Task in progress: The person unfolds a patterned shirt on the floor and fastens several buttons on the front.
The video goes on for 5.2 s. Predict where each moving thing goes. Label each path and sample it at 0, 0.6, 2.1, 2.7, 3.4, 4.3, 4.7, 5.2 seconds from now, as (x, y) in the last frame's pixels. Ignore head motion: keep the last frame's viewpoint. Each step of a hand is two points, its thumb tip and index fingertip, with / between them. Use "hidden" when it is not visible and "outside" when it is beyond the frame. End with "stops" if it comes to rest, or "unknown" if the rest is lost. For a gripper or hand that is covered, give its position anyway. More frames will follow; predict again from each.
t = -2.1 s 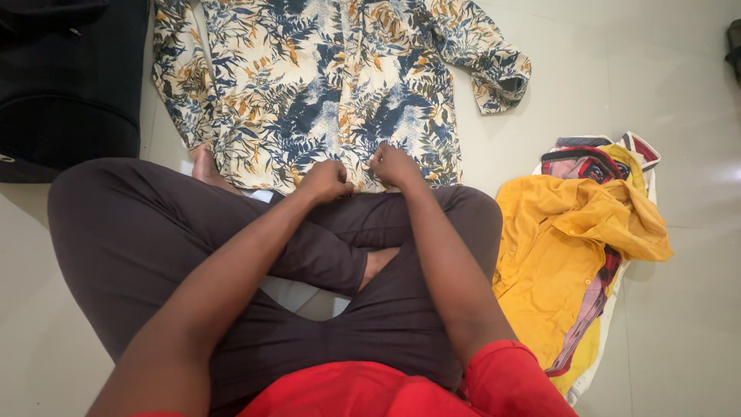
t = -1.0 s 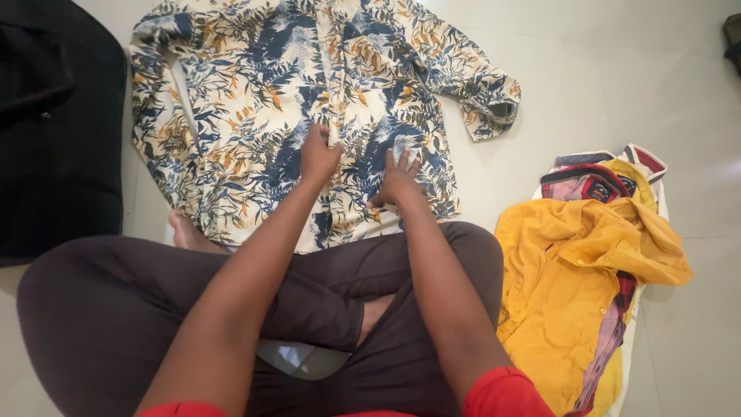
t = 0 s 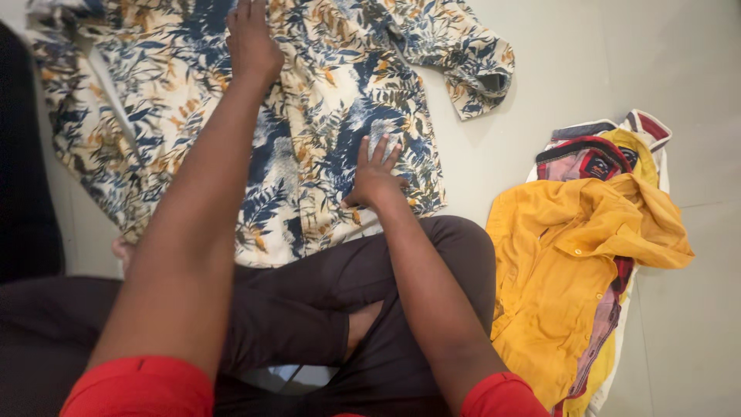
cream and blue leaf-patterned shirt: (287, 83) (266, 96) (266, 91) (266, 91) (264, 96) (266, 91) (263, 90) (265, 96)
left hand: (268, 47)/(263, 2) (285, 255)/(251, 179) (279, 187)/(282, 182) (282, 191)/(286, 187) (289, 180)/(286, 181) stops
right hand: (341, 207)/(366, 136) (353, 206)/(383, 140) (304, 186)/(305, 176) (305, 182)/(307, 180) (305, 183)/(298, 179) (297, 181)/(294, 182) (297, 183)/(295, 185) (298, 185)/(302, 173)

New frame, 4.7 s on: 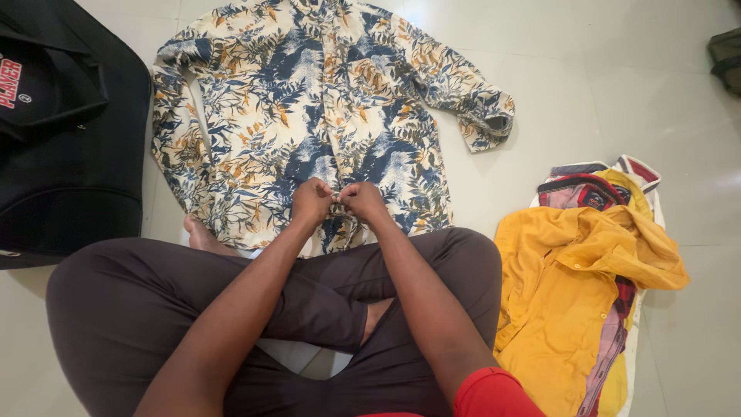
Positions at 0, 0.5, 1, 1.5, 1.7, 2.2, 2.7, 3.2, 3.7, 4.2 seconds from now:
right hand: (341, 198)/(340, 200) (342, 199)/(346, 190) stops

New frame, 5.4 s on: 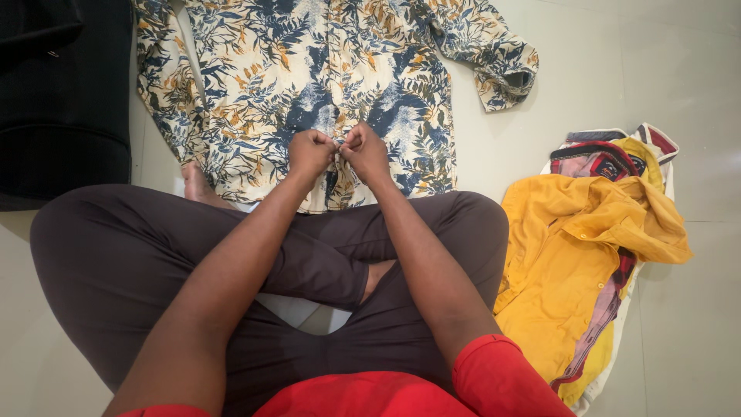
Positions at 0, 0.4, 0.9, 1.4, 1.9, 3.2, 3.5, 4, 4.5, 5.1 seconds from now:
left hand: (334, 146)/(333, 146) (332, 146)/(330, 145) (333, 144)/(328, 143) (332, 141)/(329, 142) (333, 141)/(327, 141) (333, 145)/(329, 141) (331, 145)/(328, 142) (327, 157)/(317, 152) (320, 157)/(304, 149) (336, 181)/(290, 122)
right hand: (342, 149)/(350, 142) (340, 149)/(347, 143) (341, 149)/(341, 141) (341, 150)/(340, 142) (341, 149)/(340, 142) (342, 147)/(340, 141) (338, 157)/(345, 146) (336, 199)/(344, 174) (380, 153)/(393, 140) (399, 150)/(444, 106)

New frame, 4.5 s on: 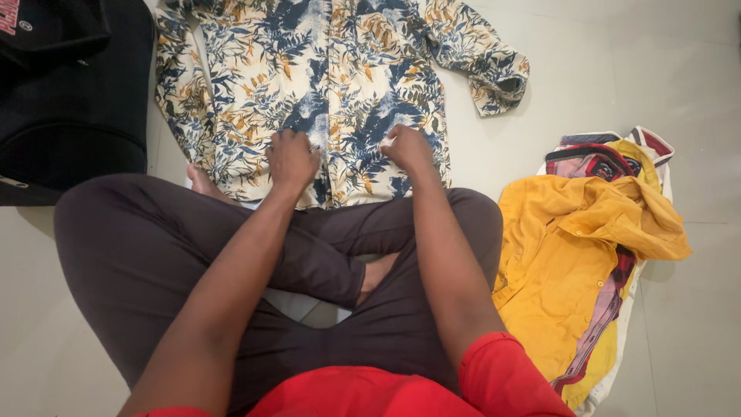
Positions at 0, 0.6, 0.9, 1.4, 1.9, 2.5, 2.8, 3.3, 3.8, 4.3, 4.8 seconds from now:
left hand: (322, 156)/(307, 149) (337, 178)/(294, 124) (344, 170)/(302, 121) (345, 185)/(308, 136) (349, 171)/(318, 122) (345, 142)/(329, 125) (337, 131)/(332, 129) (337, 139)/(333, 136) (340, 142)/(340, 139) stops
right hand: (378, 152)/(391, 140) (397, 151)/(440, 110) (393, 147)/(426, 108) (375, 168)/(408, 122) (360, 138)/(384, 108) (371, 147)/(379, 136) (350, 146)/(357, 141) (344, 149)/(356, 137) (357, 148)/(358, 141) stops

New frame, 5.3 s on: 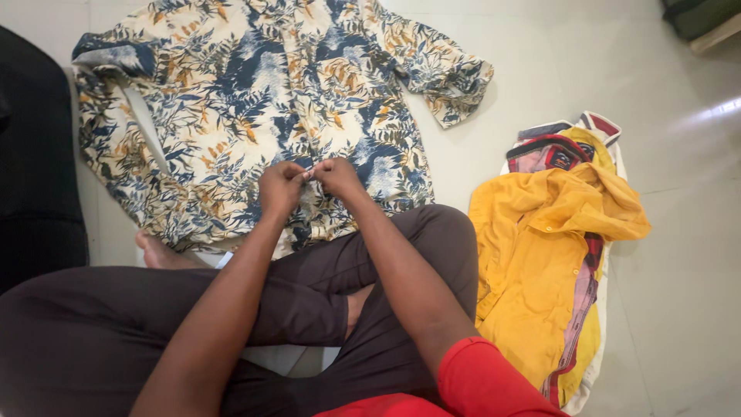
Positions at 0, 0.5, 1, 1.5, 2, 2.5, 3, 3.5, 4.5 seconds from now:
right hand: (314, 172)/(312, 177) (314, 173)/(313, 174) (314, 178)/(314, 174) (316, 176)/(318, 164) stops

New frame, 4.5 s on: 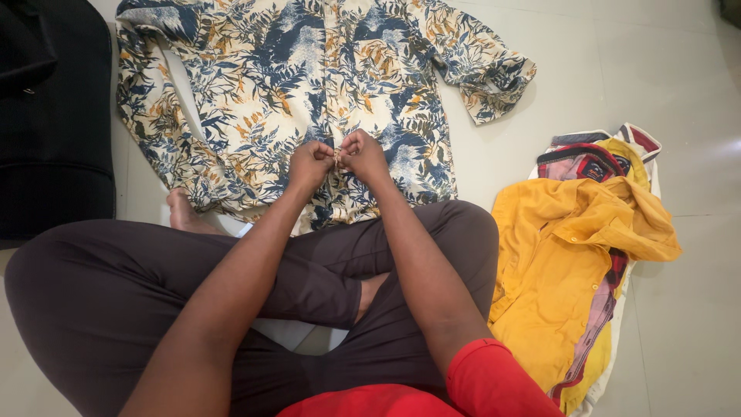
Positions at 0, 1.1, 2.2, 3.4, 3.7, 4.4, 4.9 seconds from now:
cream and blue leaf-patterned shirt: (323, 89) (322, 88) (321, 85) (321, 87) (321, 90) (317, 106) (319, 110)
left hand: (332, 159)/(331, 155) (331, 153)/(329, 153) (331, 153)/(327, 151) (329, 160)/(319, 156) (336, 179)/(312, 155) (345, 188)/(311, 148) (343, 195)/(301, 147)
right hand: (343, 157)/(345, 147) (338, 158)/(342, 151) (341, 159)/(338, 151) (340, 172)/(354, 143) (342, 186)/(371, 134) (343, 403)/(229, 385) (378, 169)/(407, 130)

